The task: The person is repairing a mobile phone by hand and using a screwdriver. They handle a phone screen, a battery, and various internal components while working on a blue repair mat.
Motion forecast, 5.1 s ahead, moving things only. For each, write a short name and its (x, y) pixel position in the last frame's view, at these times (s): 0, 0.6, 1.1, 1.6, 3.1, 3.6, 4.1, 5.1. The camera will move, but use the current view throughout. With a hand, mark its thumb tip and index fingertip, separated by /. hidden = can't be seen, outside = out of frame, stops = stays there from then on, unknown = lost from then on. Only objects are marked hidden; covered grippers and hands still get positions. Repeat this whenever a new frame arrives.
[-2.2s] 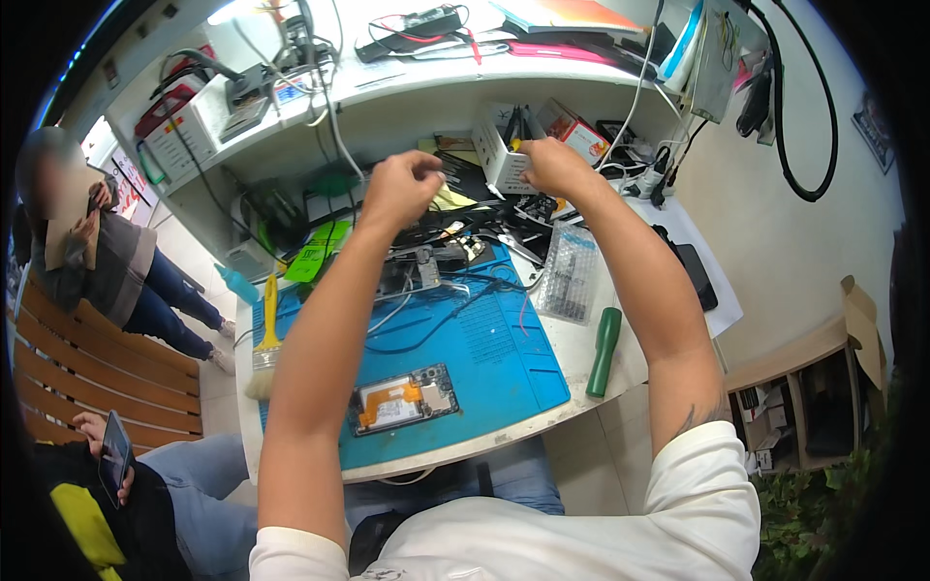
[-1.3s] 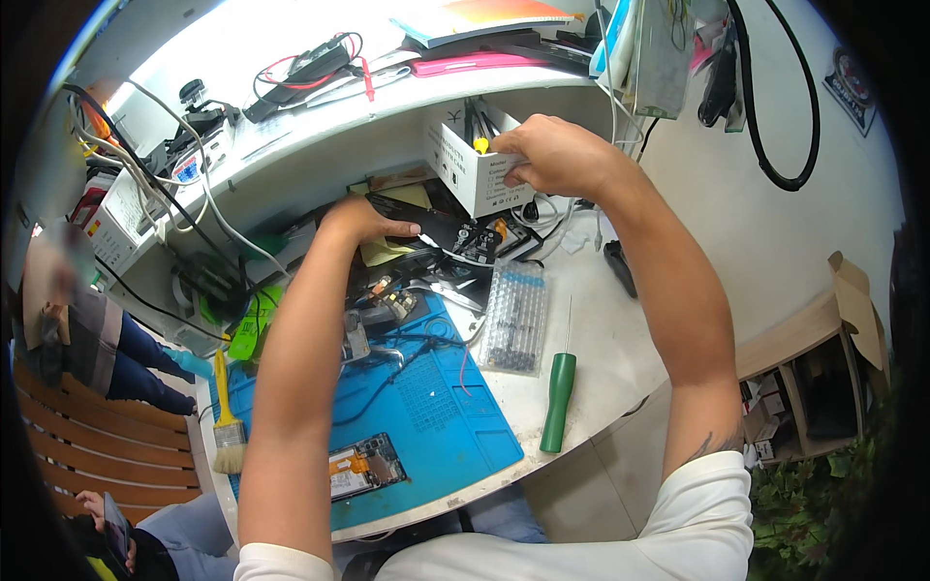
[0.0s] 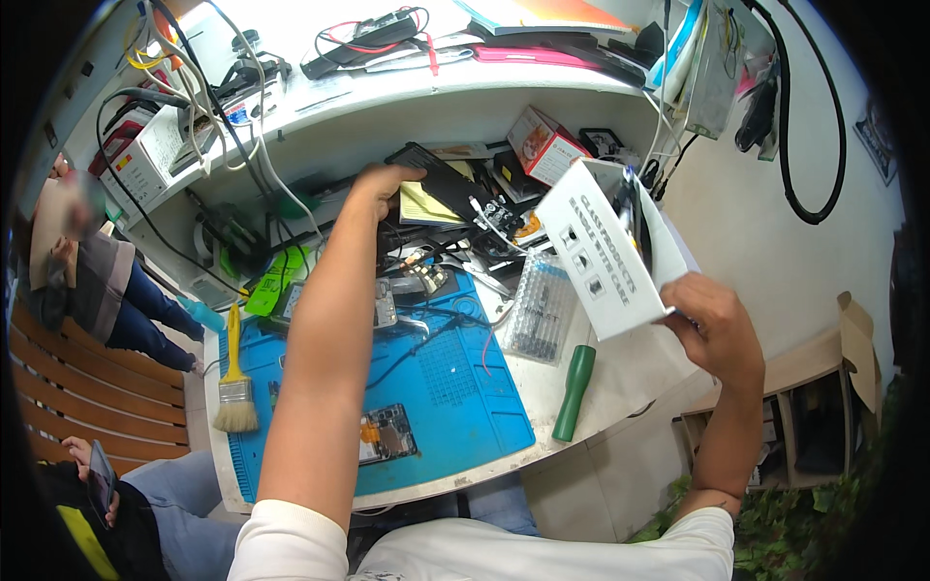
white cardboard box of tools: (613, 247) (636, 293) (645, 309) (647, 323) (647, 336) (666, 319) stops
stack of yellow notepad and flat black battery: (436, 189) (422, 191) (426, 195) (426, 194) (415, 174) (419, 148) (419, 156) (407, 174)
left hand: (426, 170)/(418, 173) (409, 162)/(409, 166) (406, 172)/(404, 177) (406, 171)/(405, 173) (384, 149)/(378, 149) (376, 129)/(374, 130) (377, 133)/(378, 134) (374, 153)/(369, 159)
right hand: (659, 321)/(666, 306) (675, 343)/(677, 331) (681, 365)/(684, 355) (684, 378)/(683, 367) (692, 391)/(686, 376) (535, 302)/(520, 295) (451, 229)/(456, 205) (453, 186)/(437, 160)

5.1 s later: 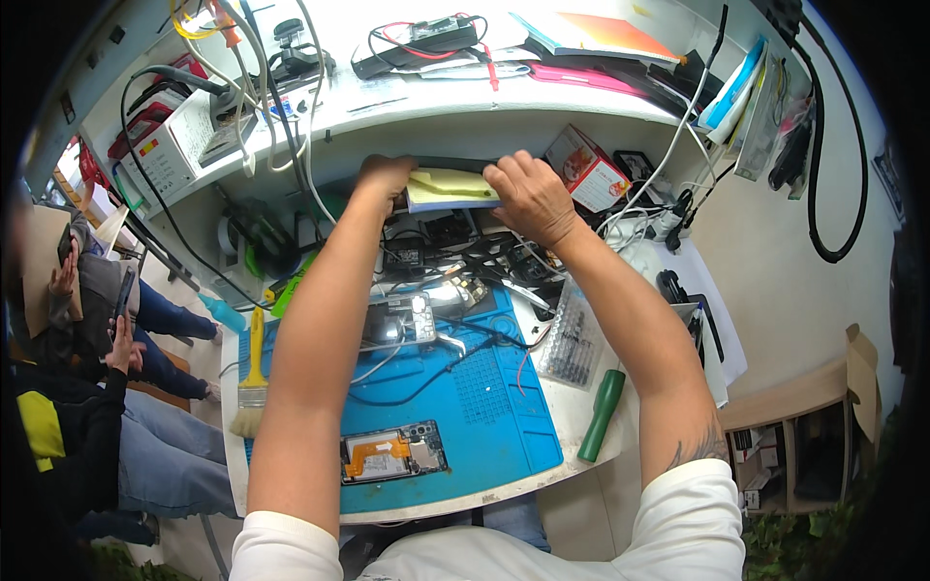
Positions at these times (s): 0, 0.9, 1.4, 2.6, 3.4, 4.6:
stack of yellow notepad and flat black battery: (450, 184) (442, 161) (441, 160) (454, 197) (457, 211) (457, 211)
black phone screen assembly: hidden hidden hidden (465, 274) (505, 322) (473, 379)
left hand: (417, 158)/(410, 164) (473, 234)/(443, 207) (458, 218)/(447, 207) (408, 285)/(410, 248) (416, 303)/(431, 299) (430, 347)/(427, 326)
right hand: (498, 201)/(487, 175) (498, 169)/(477, 159) (497, 170)/(485, 164) (501, 220)/(490, 212) (560, 364)/(556, 353) (511, 416)/(507, 401)

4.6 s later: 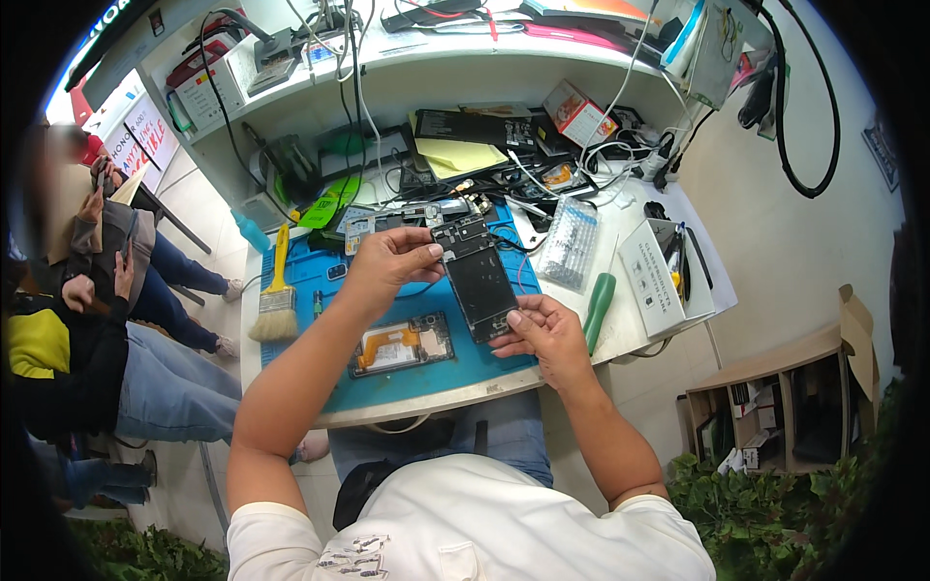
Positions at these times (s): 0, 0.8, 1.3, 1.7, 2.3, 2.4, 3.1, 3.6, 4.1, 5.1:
black phone screen assembly: (477, 279) (470, 280) (469, 279) (468, 279) (469, 280) (469, 282) (464, 275) (475, 284) (499, 279) (495, 296)
left hand: (438, 247)/(435, 235) (441, 251)/(439, 238) (440, 246)/(435, 237) (440, 247)/(436, 236) (440, 248)/(438, 234) (441, 251)/(440, 239) (440, 240)/(456, 237) (461, 267)/(454, 223) (432, 270)/(431, 238) (384, 372)/(379, 326)
right hand: (511, 312)/(508, 304) (509, 310)/(497, 305) (518, 308)/(508, 305) (508, 307)/(507, 308) (507, 308)/(508, 309) (524, 297)/(503, 307) (483, 292)/(475, 284) (502, 285)/(489, 295) (519, 285)/(507, 278) (519, 304)/(505, 296)

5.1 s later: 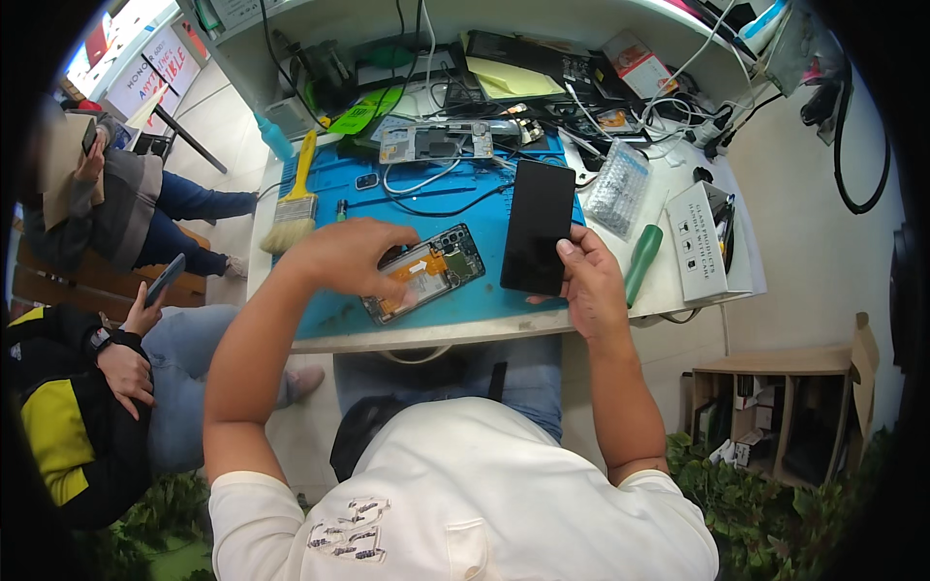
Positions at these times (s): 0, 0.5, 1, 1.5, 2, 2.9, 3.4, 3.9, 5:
black phone screen assembly: (538, 228) (526, 244) (514, 250) (507, 250) (505, 250) (502, 248) (500, 247) (510, 227) (493, 267)
opened phone body with orange flex cable: (423, 273) (404, 275) (395, 271) (397, 274) (396, 274) (397, 273) (396, 271) (388, 260) (388, 260)
left hand: (406, 295)/(406, 246) (402, 278)/(391, 272) (376, 282)/(364, 266) (383, 248)/(392, 230) (383, 247)/(394, 225) (384, 244)/(392, 221) (381, 246)/(386, 223) (482, 293)/(492, 249) (387, 277)/(401, 258)
right hand: (563, 240)/(548, 230) (554, 255)/(542, 245) (539, 262)/(529, 252) (532, 262)/(521, 251) (530, 262)/(518, 251) (526, 261)/(514, 250) (524, 259)/(513, 250) (523, 254)/(497, 239) (524, 272)/(506, 271)

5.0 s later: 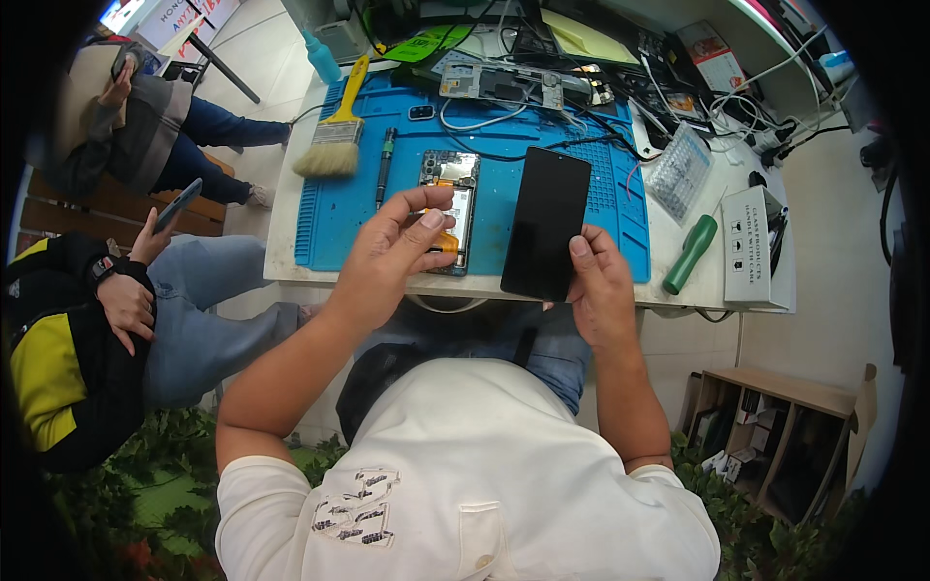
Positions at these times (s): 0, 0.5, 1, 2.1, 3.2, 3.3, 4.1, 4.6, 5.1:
black phone screen assembly: (546, 224) (540, 206) (578, 109) outside (531, 103) (533, 121) (532, 196) (573, 169) (549, 179)
left hand: (435, 215)/(450, 197) (487, 246)/(484, 206) (506, 161)/(501, 111) (532, 197)/(550, 131) (479, 195)/(472, 149) (495, 209)/(476, 138) (429, 184)/(436, 133) (561, 362)/(587, 225) (541, 338)/(570, 185)
right hand: (580, 235)/(559, 230) (571, 228)/(556, 218) (592, 153)/(591, 140) (609, 2)/(618, 3) (553, 107)/(555, 113) (555, 128)/(556, 131) (557, 202)/(554, 205) (571, 174)/(532, 158) (594, 161)/(522, 153)

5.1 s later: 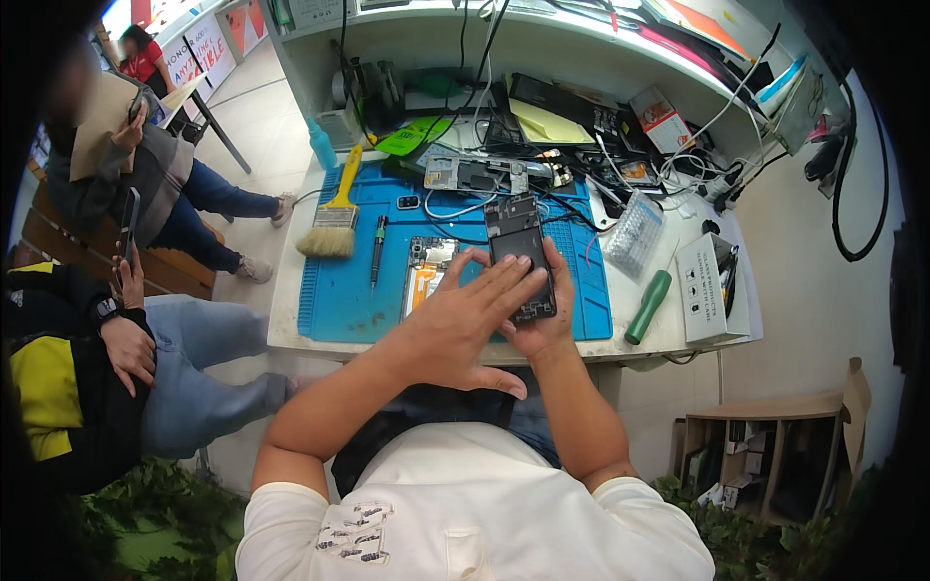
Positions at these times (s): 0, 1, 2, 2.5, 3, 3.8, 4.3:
black phone screen assembly: (519, 256) (529, 302) (538, 304) (521, 303) (484, 286) (481, 283) (478, 293)
left hand: (518, 392)/(534, 260) (446, 299)/(446, 268) (453, 287)/(447, 261) (445, 376)/(447, 333) (426, 367)/(434, 324) (444, 331)/(445, 320) (447, 340)/(448, 320)
right hand: (556, 236)/(495, 235) (553, 290)/(497, 297) (559, 295)/(504, 299) (522, 302)/(500, 298) (497, 311)/(495, 285) (472, 332)/(527, 229) (482, 354)/(472, 232)

